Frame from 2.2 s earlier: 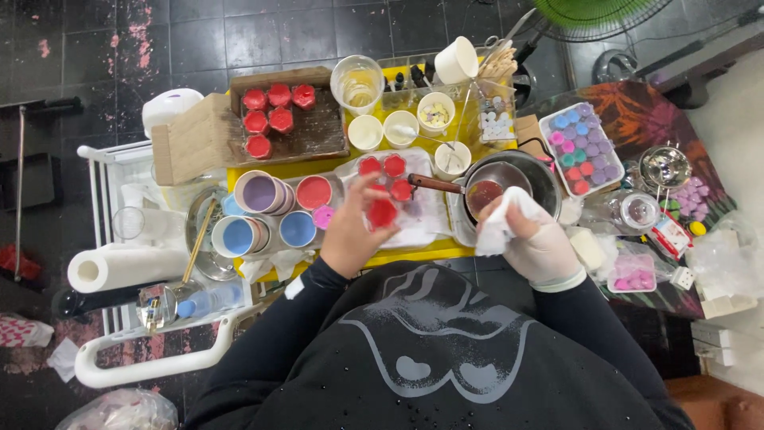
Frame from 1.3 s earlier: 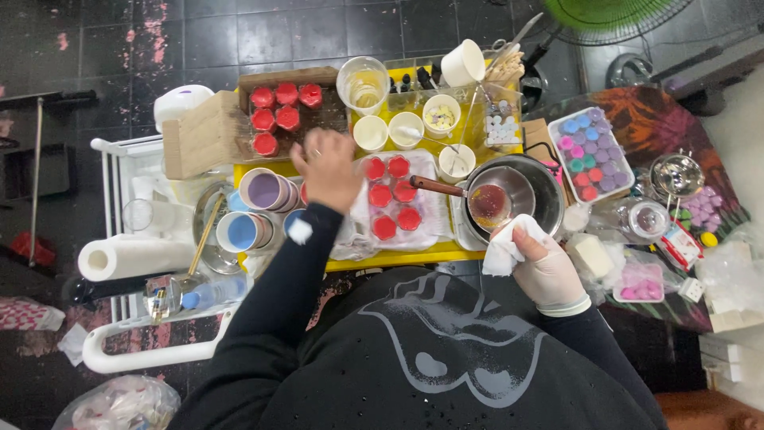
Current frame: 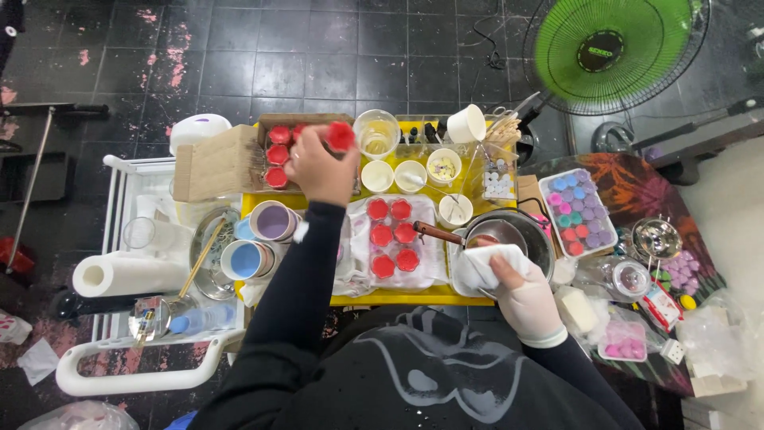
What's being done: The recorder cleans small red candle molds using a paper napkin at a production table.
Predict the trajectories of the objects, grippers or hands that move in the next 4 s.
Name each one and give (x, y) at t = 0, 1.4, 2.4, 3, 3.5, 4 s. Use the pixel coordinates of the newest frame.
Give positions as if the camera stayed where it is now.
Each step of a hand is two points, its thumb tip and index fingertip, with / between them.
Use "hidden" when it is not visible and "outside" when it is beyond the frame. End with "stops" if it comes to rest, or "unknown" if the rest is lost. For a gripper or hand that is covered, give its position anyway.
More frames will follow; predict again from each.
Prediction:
white paper napkin: (487, 265) (471, 279) (437, 285) (426, 289) (445, 307) (555, 296)
small red candle mold: (339, 136) (444, 296) (403, 282) (400, 283) (385, 283) (423, 256)
left hand: (355, 144)/(325, 130) (446, 317)/(442, 276) (412, 297)/(398, 261) (417, 302)/(400, 263) (393, 308)/(384, 267) (424, 272)/(426, 242)
right hand: (499, 259)/(482, 249) (466, 303)/(439, 275) (442, 279)/(414, 264) (424, 296)/(405, 265) (438, 316)/(426, 295) (555, 301)/(558, 280)

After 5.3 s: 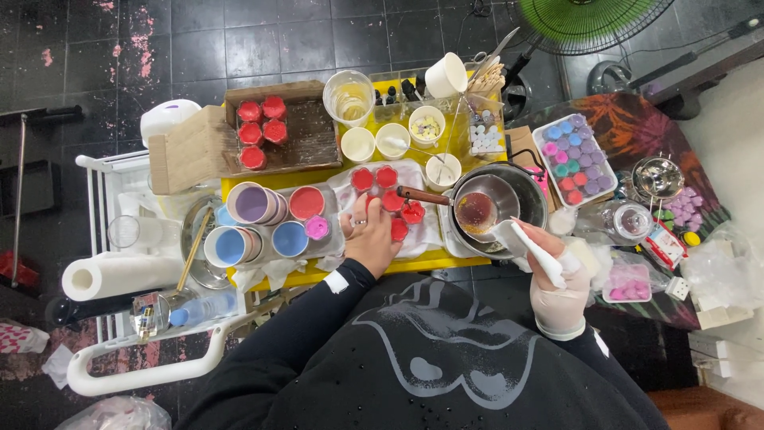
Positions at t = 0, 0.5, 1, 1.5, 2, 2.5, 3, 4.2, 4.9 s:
white paper napkin: (529, 246) (527, 247) (526, 246) (514, 243) (528, 243) (500, 225) (432, 224) (454, 233) (448, 253)
small red candle mold: (275, 131) (275, 131) (275, 131) (275, 131) (281, 129) (299, 131) (393, 243) (421, 264) (408, 262)
left hand: (399, 245)/(384, 216) (407, 248)/(393, 220) (407, 255)/(394, 218) (295, 142)/(255, 121) (276, 136)/(267, 129) (323, 135)/(284, 124) (396, 266)/(382, 197) (419, 288)/(409, 204) (424, 280)/(423, 218)
right hand: (528, 251)/(526, 231) (526, 253)/(525, 231) (525, 250)/(522, 229) (515, 251)/(513, 228) (528, 248)/(524, 227) (502, 231)/(496, 208) (416, 232)/(398, 205) (462, 246)/(442, 210) (437, 256)/(422, 233)

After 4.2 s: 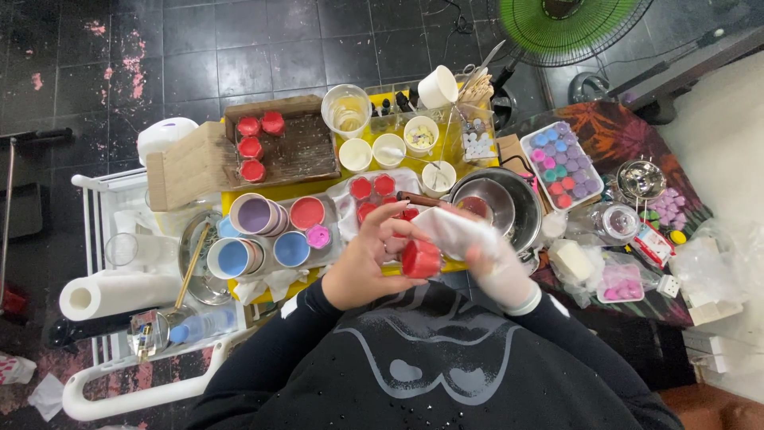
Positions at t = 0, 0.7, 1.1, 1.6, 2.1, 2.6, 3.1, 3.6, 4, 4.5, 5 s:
white paper napkin: (451, 232) (445, 253) (460, 235) (454, 237) (471, 239) (429, 276) (447, 232) (431, 247) (515, 235) (532, 247) (522, 248)
small red candle mold: (420, 259) (408, 257) (403, 267) (407, 240) (396, 255) (393, 252) (408, 251) (393, 235) (365, 190) (411, 183) (412, 185)
left hand: (419, 287)/(406, 205) (423, 279)/(420, 219) (419, 296)/(418, 246) (423, 269)/(407, 209) (395, 284)/(372, 188) (399, 270)/(364, 183) (416, 274)/(390, 204) (409, 250)/(374, 195) (379, 198)/(350, 159) (410, 200)/(406, 155) (411, 201)/(407, 156)
right hand: (459, 244)/(439, 210) (435, 256)/(420, 234) (454, 237)/(441, 222) (430, 249)/(417, 229) (453, 230)/(457, 200) (410, 291)/(394, 274) (442, 240)/(392, 226) (420, 244)/(409, 249) (518, 228)/(500, 217) (537, 241)/(514, 231) (524, 243)/(503, 233)

